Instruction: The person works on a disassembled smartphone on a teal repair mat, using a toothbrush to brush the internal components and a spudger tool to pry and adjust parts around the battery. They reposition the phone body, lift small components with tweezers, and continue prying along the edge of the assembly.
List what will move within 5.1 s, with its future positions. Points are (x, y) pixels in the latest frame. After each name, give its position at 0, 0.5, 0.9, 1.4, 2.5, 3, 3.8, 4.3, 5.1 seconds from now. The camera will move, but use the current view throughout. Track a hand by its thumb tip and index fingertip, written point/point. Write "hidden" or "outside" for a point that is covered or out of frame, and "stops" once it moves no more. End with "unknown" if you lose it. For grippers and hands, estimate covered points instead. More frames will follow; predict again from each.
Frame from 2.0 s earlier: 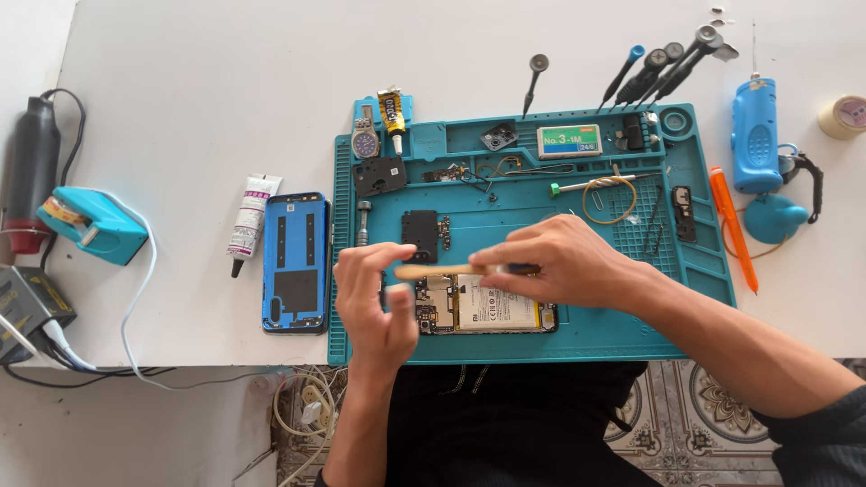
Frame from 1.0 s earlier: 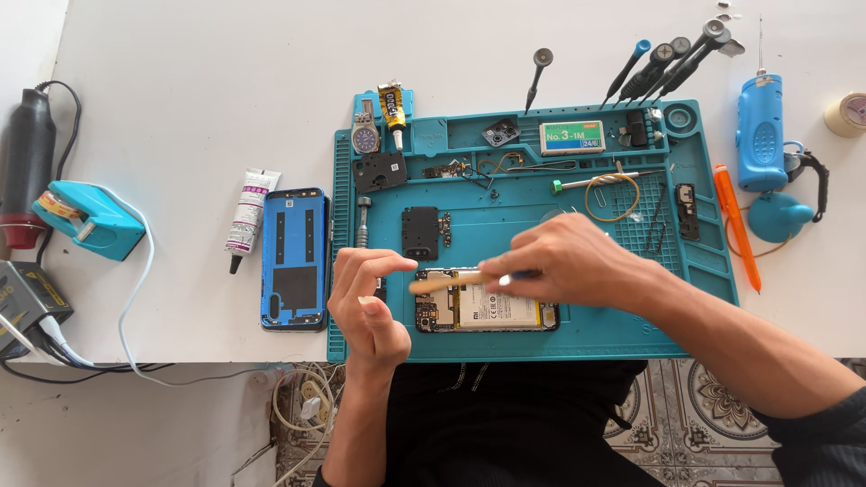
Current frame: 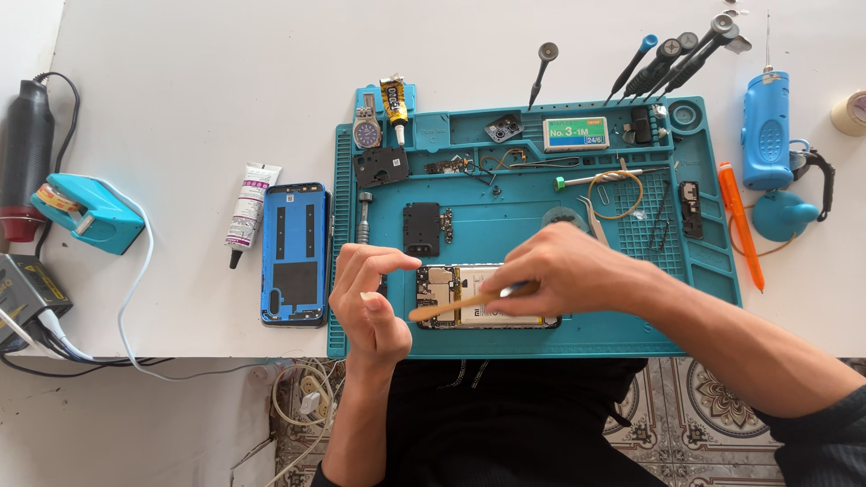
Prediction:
bamboo toothbrush: (476, 300) (481, 269) (487, 276) (492, 264) (500, 275) (496, 297) (497, 261) (506, 246) (508, 247)
blue spudger with metal tips: (518, 288) (525, 261) (530, 258) (531, 254) (535, 264) (527, 281) (528, 253) (560, 224) (558, 215)
left hand: (368, 291)/(411, 265) (371, 286)/(413, 264) (372, 287)/(415, 265) (376, 292)/(416, 270) (391, 283)/(427, 293) (392, 277)/(427, 286) (394, 274)/(432, 278) (399, 274)/(433, 268) (406, 275)/(438, 269)
right hand: (494, 311)/(488, 299) (499, 285)/(493, 277) (502, 283)/(514, 275) (504, 276)/(533, 271) (508, 290)/(541, 281) (504, 304)/(535, 292) (507, 274)/(543, 267) (551, 208)/(525, 240) (560, 188)/(539, 213)

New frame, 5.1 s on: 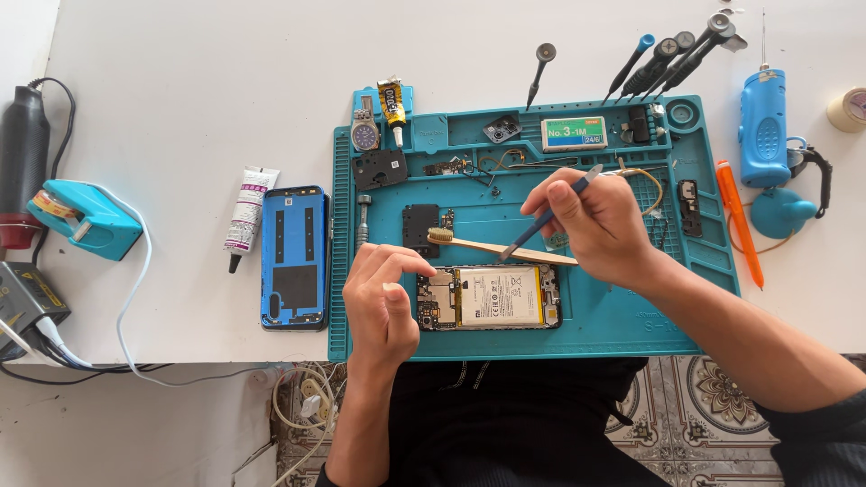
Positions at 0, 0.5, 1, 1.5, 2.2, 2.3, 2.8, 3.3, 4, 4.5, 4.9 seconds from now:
blue spudger with metal tips: (548, 215) (511, 252) (512, 281) (426, 242) (421, 232) (417, 226) (421, 220) (420, 221) (410, 231) stops
left hand: (394, 279)/(429, 272) (472, 290)/(461, 264) (485, 304)/(476, 281) (452, 265)/(433, 249) (449, 260)/(433, 250) (447, 256)/(433, 243) (449, 253)/(428, 236) (448, 250)/(425, 237) stops
right hand: (549, 189)/(529, 214) (507, 268)/(505, 252) (513, 303)/(513, 285) (510, 275)/(504, 262) (506, 270)/(504, 262) (506, 269)/(504, 261) (505, 271)/(505, 264) (503, 276)/(504, 267) stops

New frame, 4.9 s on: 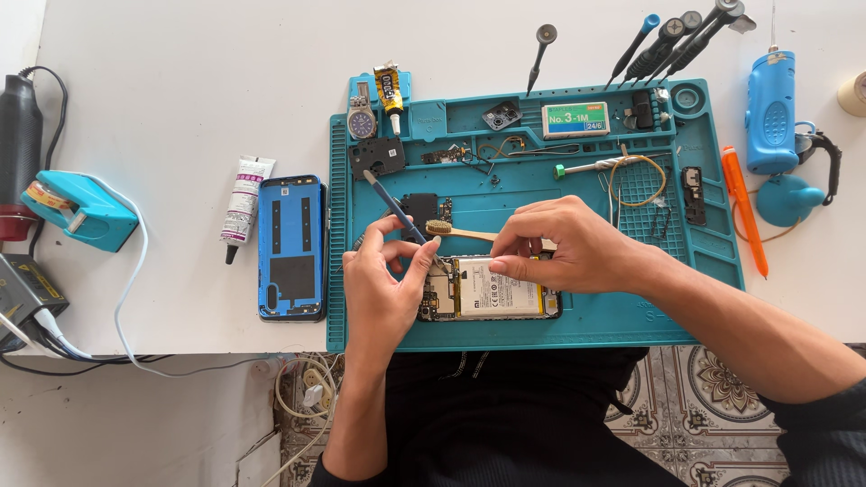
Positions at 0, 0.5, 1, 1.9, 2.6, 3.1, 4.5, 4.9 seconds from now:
blue spudger with metal tips: (405, 219) (405, 224) (408, 228) (423, 235) (416, 226) (417, 231) (409, 242) (392, 268)
left hand: (439, 243)/(411, 223) (436, 245)/(412, 227) (442, 258)/(417, 239) (449, 260)/(431, 243) (447, 253)/(431, 236) (446, 252)/(429, 239) (449, 265)/(426, 268) (434, 274)/(417, 278)

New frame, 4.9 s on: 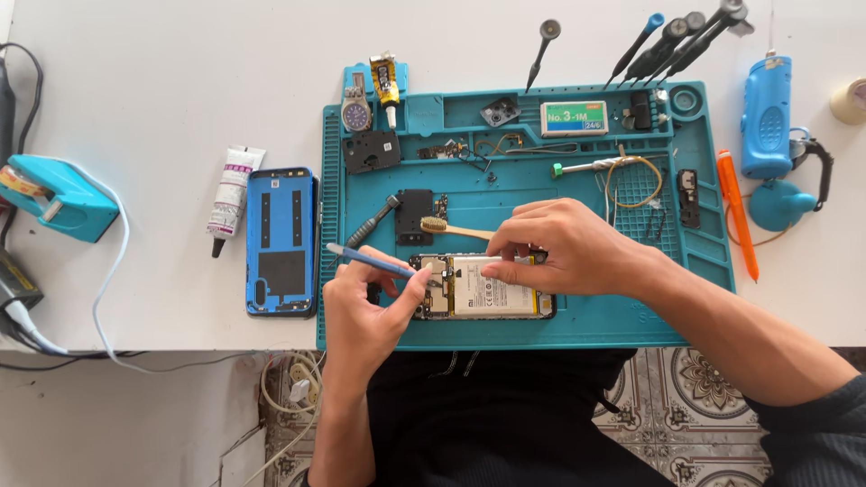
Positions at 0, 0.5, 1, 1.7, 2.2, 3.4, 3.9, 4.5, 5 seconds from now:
bamboo toothbrush: (484, 234) (484, 234) (484, 234) (484, 234) (484, 234) (484, 234) (487, 234) (470, 248) (483, 261)
blue spudger with metal tips: (383, 265) (378, 255) (381, 261) (354, 257) (353, 254) (382, 251) (361, 251) (344, 259) (341, 260)
left hand: (426, 272)/(408, 276) (423, 269)/(399, 253) (425, 270)/(404, 260) (398, 253)/(374, 248) (399, 254)/(375, 247) (427, 253)/(409, 251) (406, 250)/(391, 253) (382, 249)/(373, 251) (379, 249)/(371, 252)
right hand: (489, 276)/(495, 261) (486, 274)/(493, 260) (489, 275)/(495, 261) (467, 323)/(439, 275) (467, 324)/(439, 280) (478, 337)/(457, 292) (484, 267)/(481, 232) (493, 249)/(483, 243) (501, 273)/(496, 265)

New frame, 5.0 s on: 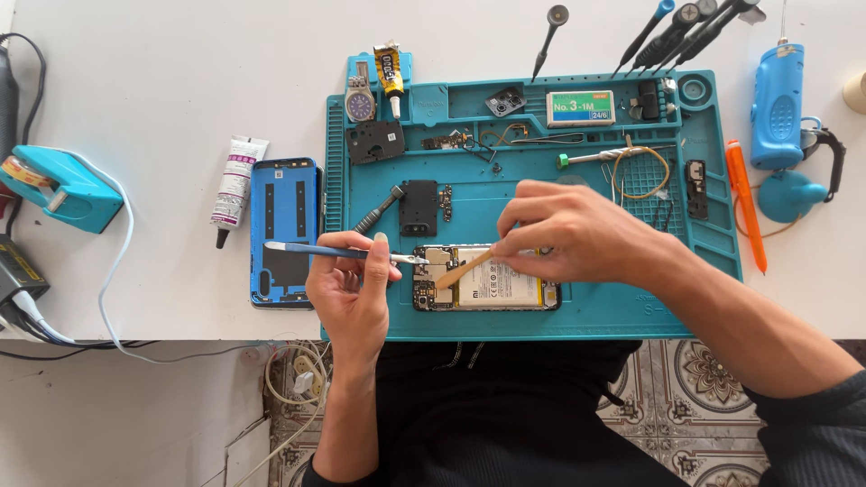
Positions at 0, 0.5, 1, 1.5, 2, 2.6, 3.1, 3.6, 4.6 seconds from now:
bamboo toothbrush: (487, 254) (491, 247) (490, 242) (490, 254) (491, 254) (490, 255) (493, 241) (499, 211) (491, 222)
blue spudger with metal tips: (344, 253) (343, 255) (342, 253) (345, 252) (346, 251) (345, 251) (344, 252) (353, 256) (414, 276)
left hand: (382, 242)/(374, 245) (383, 244)/(375, 247) (381, 244)/(373, 245) (382, 241)/(373, 243) (383, 240)/(375, 242) (384, 241)/(375, 243) (383, 241)/(375, 243) (393, 247)/(383, 247) (453, 270)/(453, 244)
right hand: (505, 266)/(500, 259) (503, 261)/(505, 255) (507, 255)/(509, 249) (503, 265)/(509, 258) (504, 262)/(518, 257) (504, 260)/(512, 255) (505, 250)/(517, 246) (510, 220)/(510, 210) (502, 251)/(493, 236)

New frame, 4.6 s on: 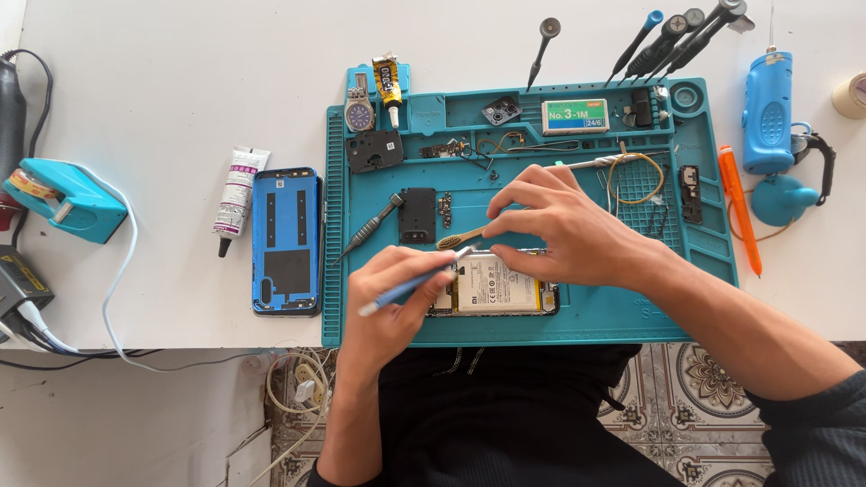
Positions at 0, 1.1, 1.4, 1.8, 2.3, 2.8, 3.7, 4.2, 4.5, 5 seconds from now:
bamboo toothbrush: (487, 229) (561, 245) (536, 222) (525, 217) (590, 193) stops
blue spudger with metal tips: (413, 283) (409, 282) (411, 282) (428, 288) (450, 252) (460, 243) (455, 248) (458, 261) (457, 261) (447, 262)
left hand: (450, 276)/(450, 251) (442, 276)/(442, 260) (446, 276)/(446, 258) (457, 285)/(459, 261) (468, 295)/(448, 269) (469, 349)/(457, 309) (473, 354)/(448, 302) (472, 350)/(444, 297) (472, 354)/(447, 297) (468, 351)/(440, 305)
right hand: (498, 257)/(489, 242) (550, 213)/(602, 214) (520, 205)/(560, 205) (499, 245)/(505, 211) (504, 258)/(500, 245) (512, 252)/(514, 245) (504, 254)/(502, 246) (501, 250)/(498, 240) stops

